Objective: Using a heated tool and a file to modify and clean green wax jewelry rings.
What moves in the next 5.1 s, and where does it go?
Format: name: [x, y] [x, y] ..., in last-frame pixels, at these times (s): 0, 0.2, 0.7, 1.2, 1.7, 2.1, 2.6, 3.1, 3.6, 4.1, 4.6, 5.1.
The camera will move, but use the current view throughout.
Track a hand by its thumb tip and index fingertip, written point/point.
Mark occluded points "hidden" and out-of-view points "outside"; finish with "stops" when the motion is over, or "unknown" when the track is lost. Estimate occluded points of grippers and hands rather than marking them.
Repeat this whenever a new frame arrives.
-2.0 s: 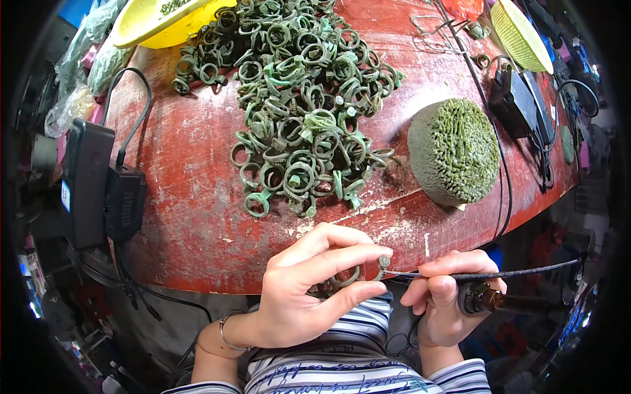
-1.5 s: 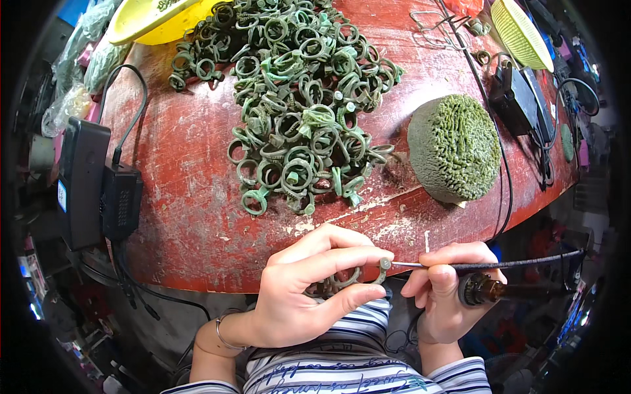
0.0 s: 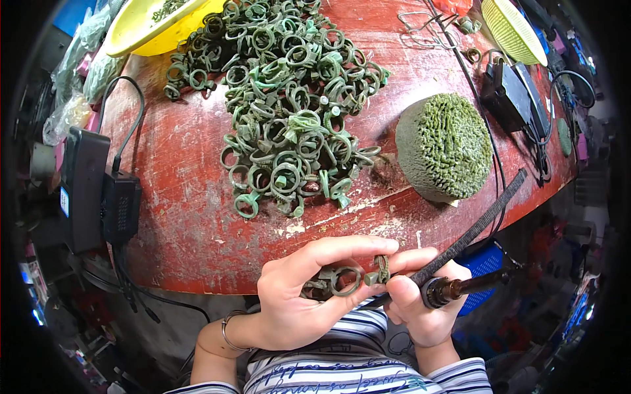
soldering iron: [456, 288] [453, 284] [459, 282] [423, 263] [393, 263] [388, 263] [394, 264] [417, 264] [406, 202] [446, 255] [440, 283] [442, 271]
long metal file: [454, 248] [451, 244] [461, 248] [441, 299] [419, 297] [415, 299] [418, 299] [423, 301] [412, 270] [430, 296] [427, 304] [435, 299]
bunch of green wax rings: [332, 283] [337, 288] [323, 275] [300, 264] [293, 260] [290, 258] [290, 260] [282, 261] [272, 263] [283, 257] [298, 295] [296, 282]
olive green wax ring: [380, 270] [384, 269] [376, 262] [345, 238] [331, 230] [329, 230] [331, 232] [356, 249] hidden hidden hidden hidden
green wax ring: hidden hidden hidden hidden hidden hidden hidden hidden [308, 253] [359, 250] [368, 272] [354, 257]
left hand: [375, 289]/[367, 248] [374, 286]/[379, 244] [376, 295]/[371, 235] [343, 261]/[334, 213] [332, 254]/[316, 205] [340, 256]/[320, 205] [336, 258]/[319, 206] [341, 262]/[338, 233] [305, 260]/[309, 232] [327, 263]/[333, 231] [354, 289]/[353, 260] [346, 272]/[342, 243]
right hand: [386, 283]/[384, 269] [383, 283]/[384, 268] [395, 275]/[391, 254] [397, 293]/[433, 260] [370, 288]/[406, 260] [368, 288]/[403, 260] [368, 290]/[402, 260] [364, 298]/[390, 259] [378, 211]/[380, 180] [365, 270]/[369, 252] [366, 297]/[374, 271] [373, 286]/[382, 256]

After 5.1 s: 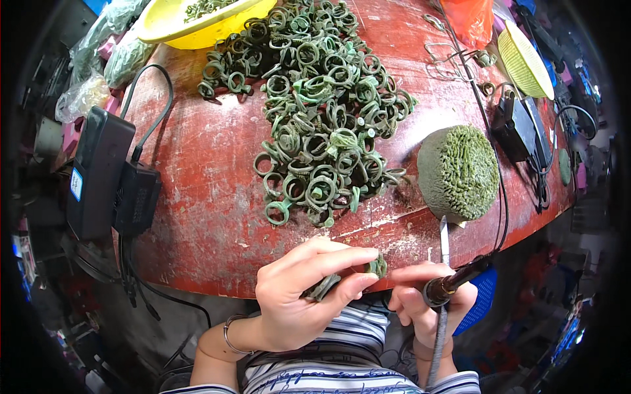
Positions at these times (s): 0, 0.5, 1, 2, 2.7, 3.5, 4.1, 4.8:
soldering iron: [452, 283] [436, 278] [439, 272] [401, 278] [402, 278] [420, 279] [435, 266] [433, 284]
long metal file: [444, 307] [433, 303] [436, 304] [423, 310] [422, 310] [420, 311] [423, 303] [421, 311]
bunch of green wax rings: [320, 288] [339, 284] [329, 279] [314, 273] [315, 272] [315, 274] [331, 287] [316, 289]
green wax ring: [377, 266] [384, 276] [364, 261] [347, 249] [346, 249] [350, 257] [373, 269] [374, 268]
left hand: [368, 280]/[368, 253] [382, 292]/[390, 255] [368, 277]/[368, 241] [355, 267]/[346, 227] [347, 263]/[344, 229] [356, 273]/[349, 232] [361, 285]/[365, 242] [366, 296]/[357, 269]
right hand: [388, 295]/[398, 267] [385, 293]/[380, 280] [396, 291]/[398, 267] [375, 300]/[405, 283] [375, 299]/[407, 282] [368, 301]/[386, 266] [370, 289]/[377, 264] [373, 299]/[384, 268]

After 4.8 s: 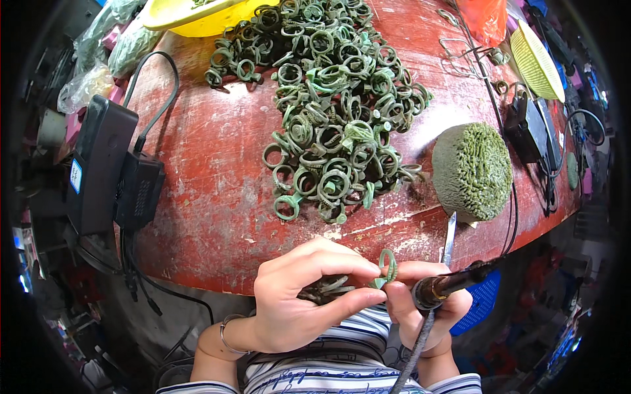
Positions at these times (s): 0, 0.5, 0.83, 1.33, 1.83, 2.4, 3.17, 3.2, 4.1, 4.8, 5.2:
soldering iron: [444, 286] [435, 273] [423, 281] [413, 283] [411, 278] [421, 281] [445, 278] [447, 276] [453, 222] [448, 246] [466, 273]
long metal file: [431, 313] [435, 312] [436, 314] [433, 315] [433, 313] [434, 313] [440, 315] [440, 315] [444, 295] [450, 300] [451, 309]
bunch of green wax rings: [325, 289] [315, 278] [312, 277] [315, 276] [315, 277] [316, 276] hidden hidden [294, 258] [336, 300] [329, 296]
green wax ring: [385, 268] [373, 251] [370, 247] [364, 242] [363, 243] [364, 239] [385, 262] [383, 261] [358, 206] stops
light green wax ring: hidden hidden hidden hidden hidden hidden hidden hidden [384, 248] [395, 284] [385, 272]
left hand: [376, 297]/[369, 269] [360, 275]/[354, 253] [358, 277]/[350, 251] [350, 267]/[343, 251] [356, 272]/[350, 249] [350, 265]/[346, 250] [360, 278]/[368, 260] [360, 278]/[368, 259] [339, 260]/[337, 240] [385, 295]/[384, 278] [376, 288]/[377, 270]
right hand: [382, 299]/[395, 268] [394, 296]/[417, 252] [390, 299]/[417, 277] [389, 298]/[416, 279] [387, 297]/[418, 278] [390, 295]/[419, 277] [396, 298]/[409, 277] [394, 297]/[407, 276] [394, 240]/[393, 233] [397, 280]/[389, 274] [398, 285]/[401, 268]

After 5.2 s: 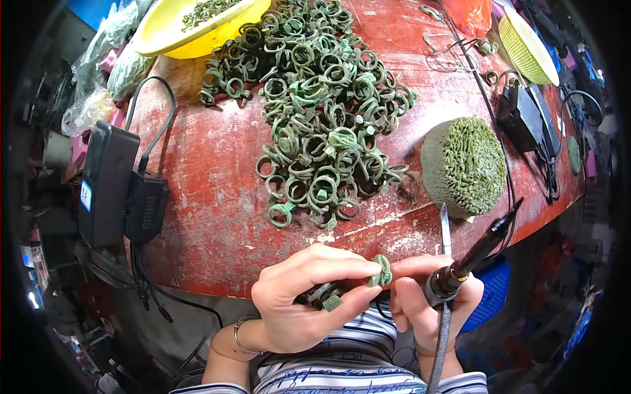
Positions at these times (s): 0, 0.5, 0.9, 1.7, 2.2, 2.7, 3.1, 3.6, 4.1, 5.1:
soldering iron: [460, 269] [465, 275] [460, 274] [454, 279] [456, 282] [457, 275] [431, 252] [365, 220] [401, 240] [452, 261]
long metal file: [447, 305] [446, 307] [444, 306] [438, 309] [435, 309] [435, 307] [422, 300] [388, 283] [412, 291] [438, 304]
bunch of green wax rings: [323, 295] [322, 292] [324, 295] [329, 308] [330, 319] [299, 298] [277, 282] [263, 271] [304, 260] [312, 293]
light green wax ring: [381, 271] [382, 268] [383, 266] [389, 266] [386, 280] [391, 283] [328, 253] [361, 225] stops
left hand: [369, 287]/[367, 269] [367, 286]/[363, 260] [367, 283]/[363, 264] [370, 294]/[370, 274] [363, 300]/[367, 276] [359, 297]/[365, 295] [314, 271]/[309, 252] [249, 251]/[274, 247] [327, 245]/[330, 227] [364, 285]/[357, 268]
right hand: [393, 284]/[395, 267] [391, 288]/[393, 274] [388, 287]/[392, 269] [386, 288]/[391, 266] [384, 293]/[389, 271] [383, 285]/[390, 270] [374, 264]/[376, 245] [342, 256]/[348, 230] [363, 262]/[368, 240] [385, 283]/[382, 271]

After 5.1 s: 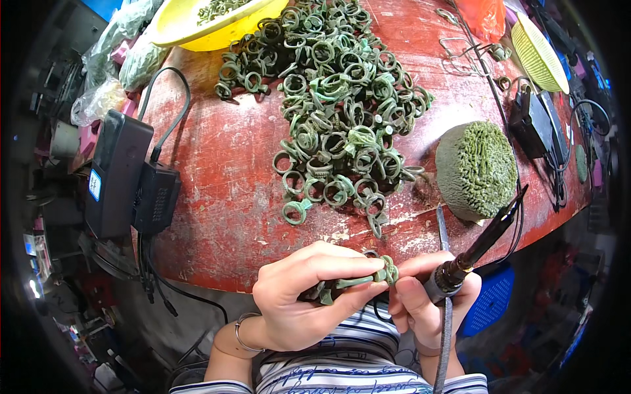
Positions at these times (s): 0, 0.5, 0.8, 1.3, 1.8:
soldering iron: [463, 262] [442, 270] [422, 278] [417, 277] [416, 276]
long metal file: [449, 303] [436, 311] stops
bunch of green wax rings: [325, 290] [321, 283] [314, 277] stops
pale green wax ring: [387, 270] [376, 258] [364, 254] stops
left hand: [377, 283]/[371, 266] [368, 273]/[363, 252] [358, 264]/[352, 240] [357, 262]/[351, 238] [358, 264]/[346, 246]
right hand: [397, 282]/[395, 269] [390, 286]/[406, 253] [394, 303]/[421, 280] stops

